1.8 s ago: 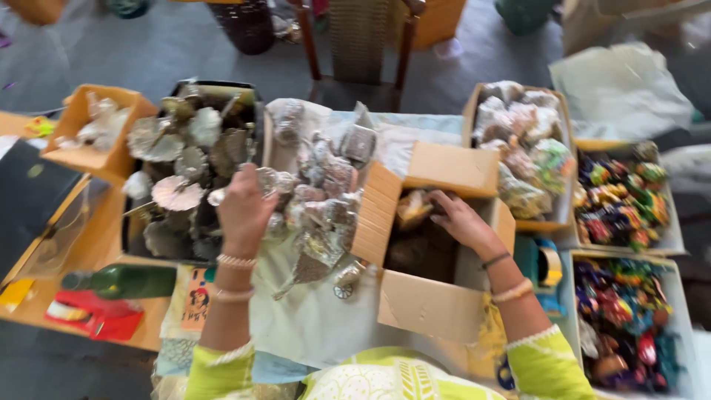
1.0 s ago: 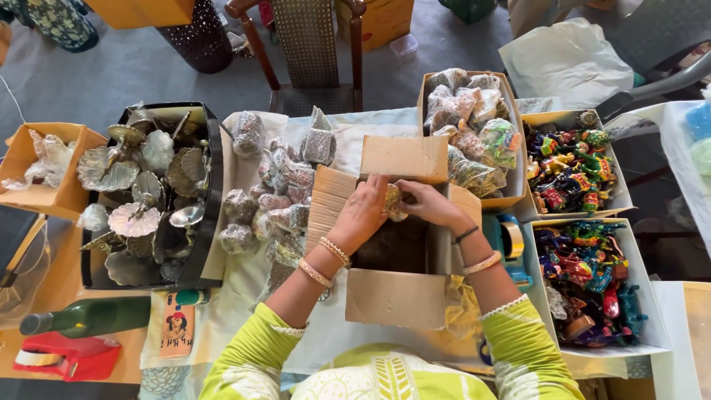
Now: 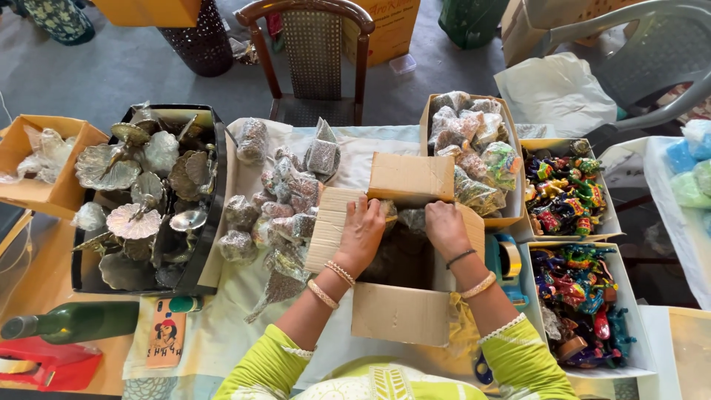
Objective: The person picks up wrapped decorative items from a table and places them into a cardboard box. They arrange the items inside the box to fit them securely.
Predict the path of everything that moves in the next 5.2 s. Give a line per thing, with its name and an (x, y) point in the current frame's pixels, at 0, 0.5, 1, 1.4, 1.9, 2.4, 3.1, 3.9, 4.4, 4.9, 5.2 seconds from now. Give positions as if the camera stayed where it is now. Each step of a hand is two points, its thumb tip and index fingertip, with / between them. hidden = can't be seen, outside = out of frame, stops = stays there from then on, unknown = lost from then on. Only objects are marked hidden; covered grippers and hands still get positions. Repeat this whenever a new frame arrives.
yellow-brown wrapped item: (387, 210) (386, 210) (387, 209) (384, 215) (385, 215) (383, 214) (372, 216) (378, 219) (379, 220) stops
small dark wrapped ornament: (412, 219) (407, 217) (404, 217) (412, 235) (412, 235) (412, 235) hidden hidden hidden hidden hidden
piece of clear bubble wrap: hidden hidden hidden (483, 191) (523, 190) (514, 194) (519, 197) stops
round bubble-wrapped ornament: (240, 211) (240, 211) (240, 211) (240, 211) (240, 211) (240, 211) (240, 211) (246, 209) (232, 209) (408, 265) (434, 270)
left hand: (371, 221)/(375, 211) (373, 220)/(374, 217) (373, 221)/(374, 217) (370, 222)/(373, 218) (367, 223)/(373, 214) (371, 222)/(375, 215) (348, 234)/(347, 220) (248, 213)/(245, 203) (230, 215)/(221, 201) (392, 268)/(399, 241) (431, 261)/(439, 256)
right hand: (433, 216)/(432, 218) (423, 216)/(422, 220) (417, 216)/(418, 221) (496, 203)/(495, 207) (524, 197)/(525, 201) (512, 204)/(529, 202) (385, 227)/(376, 208) (390, 224)/(380, 213) (393, 225)/(382, 213) (389, 214)/(383, 214) (390, 195)/(383, 216)

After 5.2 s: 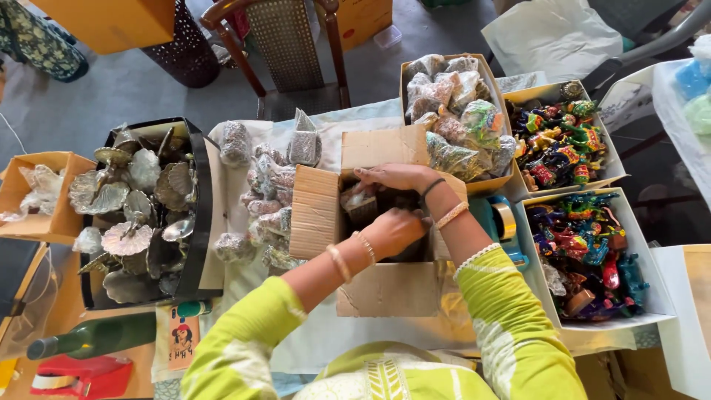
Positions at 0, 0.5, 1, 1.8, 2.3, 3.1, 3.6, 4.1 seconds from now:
left hand: (411, 231)/(418, 224) (417, 220)/(419, 210) (416, 215)/(421, 200) (407, 224)/(419, 205) (418, 238)/(427, 234) (404, 231)/(418, 220) (409, 221)/(414, 206) (315, 246)/(309, 248)
right hand: (357, 172)/(358, 193) (371, 177)/(372, 196) (367, 196)/(360, 198) (366, 202)/(357, 198) (367, 202)/(359, 199) (374, 205)/(362, 193) (372, 203)/(362, 193) (369, 202)/(359, 192)

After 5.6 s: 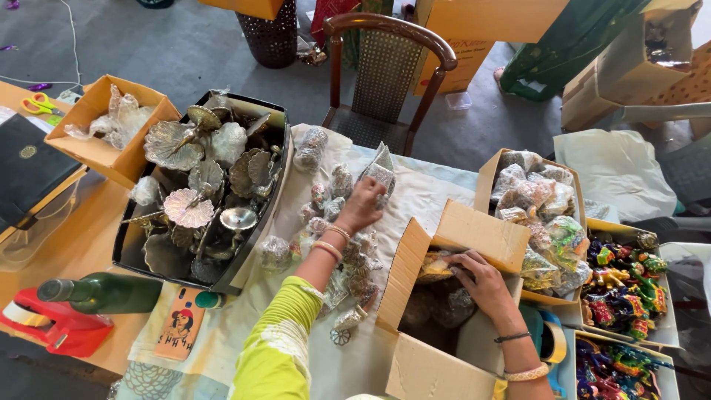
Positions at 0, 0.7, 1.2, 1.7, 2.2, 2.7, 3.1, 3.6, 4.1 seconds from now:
yellow-brown wrapped item: (435, 267) (435, 265) (436, 268) (438, 272) (444, 273) (440, 296) stops
bubble-wrapped brass ornament: (341, 181) (341, 181) (332, 184) (338, 171) (436, 259) (473, 338) (474, 329) (470, 332) (452, 337)
left hand: (381, 207)/(381, 193) (414, 238)/(421, 231) (350, 183)/(341, 162) (338, 172)/(334, 157) (415, 258)/(411, 224) (471, 343)/(488, 314) (463, 332)/(472, 323) (456, 338)/(452, 335) (399, 327)/(405, 325)
right hand: (454, 271)/(447, 259) (453, 270)/(446, 259) (456, 272)/(450, 260) (458, 277)/(453, 266) (467, 273)/(462, 265) (493, 283)/(487, 272) (498, 322)/(493, 312) (484, 330)/(481, 319) (479, 327)/(477, 313)

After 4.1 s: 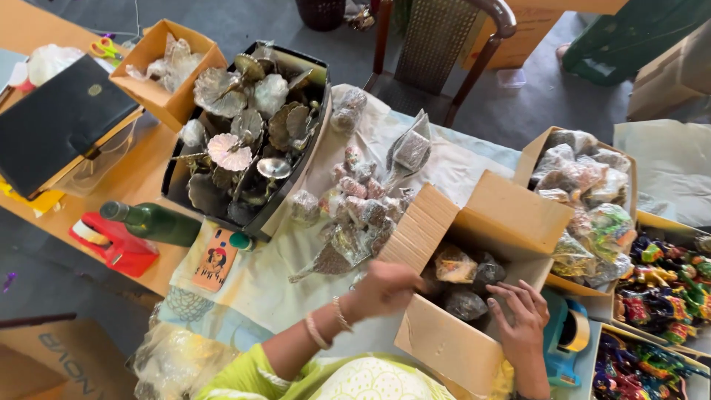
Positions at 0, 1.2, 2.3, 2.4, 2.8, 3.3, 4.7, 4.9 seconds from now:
yellow-brown wrapped item: (454, 264) (454, 264) (454, 264) (454, 264) (454, 264) (453, 237) (460, 237) (460, 237)
large oval bubble-wrapped ornament: (347, 109) (350, 111) (445, 219) (469, 259) (484, 250) (480, 294) (457, 271) (457, 271)
left hand: (410, 289)/(416, 287) (365, 134)/(337, 110) (417, 248)/(425, 196) (436, 284)/(454, 231) (460, 274)/(466, 227) (451, 306)/(464, 265) (376, 290)/(375, 286) (308, 245)/(295, 233)
right hand: (491, 302)/(491, 288) (491, 311)/(492, 295) (495, 307)/(500, 288) (503, 307)/(511, 284) (473, 302)/(475, 299) (474, 261)/(460, 248) (490, 284)/(493, 274) (483, 295)/(486, 285)

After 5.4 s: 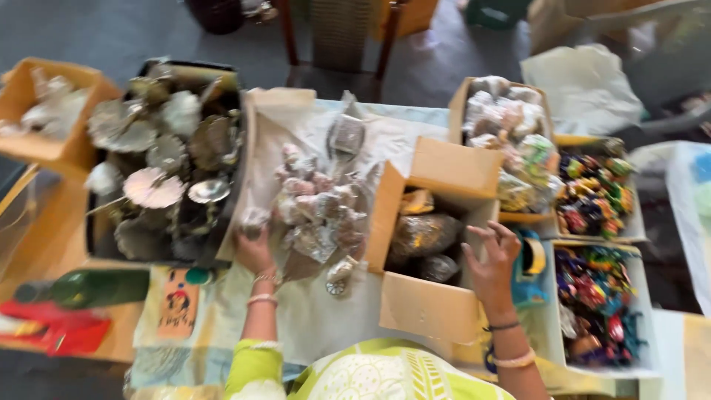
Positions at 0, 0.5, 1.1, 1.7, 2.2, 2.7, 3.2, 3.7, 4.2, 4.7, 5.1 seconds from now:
conical bubble-wrapped ornament: (253, 222) (252, 266) (461, 236) stops
small bubble-wrapped figurine: (292, 157) (292, 157) (292, 157) (292, 157) (292, 157) (292, 157) (301, 153) (302, 153) (303, 150) (299, 154) (311, 145)
left hand: (266, 226)/(239, 225) (257, 277)/(232, 269) (472, 240)/(454, 221) (466, 244)/(464, 208) (453, 279)/(454, 269) (287, 190)/(288, 188) (302, 153)/(303, 140) (307, 152)/(311, 149) (320, 168)/(309, 159) (316, 177)/(302, 161) (317, 160)/(305, 145)
right hand: (464, 247)/(470, 229) (488, 242)/(491, 229) (491, 240)/(501, 215) (476, 250)/(489, 226) (456, 261)/(461, 227) (455, 251)/(473, 223) (458, 250)/(474, 225) (459, 251)/(472, 227) (460, 252)/(473, 230) (467, 251)/(474, 230) (472, 250)/(475, 230)

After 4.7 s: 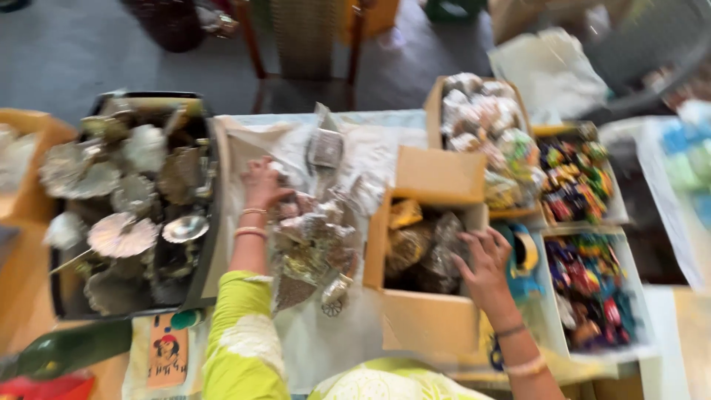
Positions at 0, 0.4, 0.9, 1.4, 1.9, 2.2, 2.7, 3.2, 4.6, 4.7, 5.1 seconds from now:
conical bubble-wrapped ornament: (447, 244) (447, 244) (447, 244) (455, 249) (455, 253) (450, 253) (436, 257) (443, 261) (447, 251) stops
small bubble-wrapped figurine: (272, 172) (284, 164) (332, 206) (445, 279) (429, 279) (427, 283) (427, 282) (427, 284) (414, 281) (413, 281) hidden
left hand: (293, 195)/(276, 179) (291, 179)/(277, 164) (330, 226)/(320, 188) (434, 295)/(451, 264) (415, 282)/(429, 259) (417, 280)/(423, 261) (412, 286)/(419, 273) (413, 288)/(412, 280) (414, 285)/(413, 273) (380, 266)/(376, 260) (312, 260)/(310, 257)
right hand: (455, 260)/(459, 238) (459, 260)/(460, 239) (464, 260)/(463, 241) (474, 262)/(478, 235) (472, 263)/(475, 237) (463, 266)/(462, 247) (422, 255)/(418, 228) (436, 254)/(437, 227) (508, 279)/(515, 254) (472, 276)/(476, 250) (363, 292)/(355, 261)

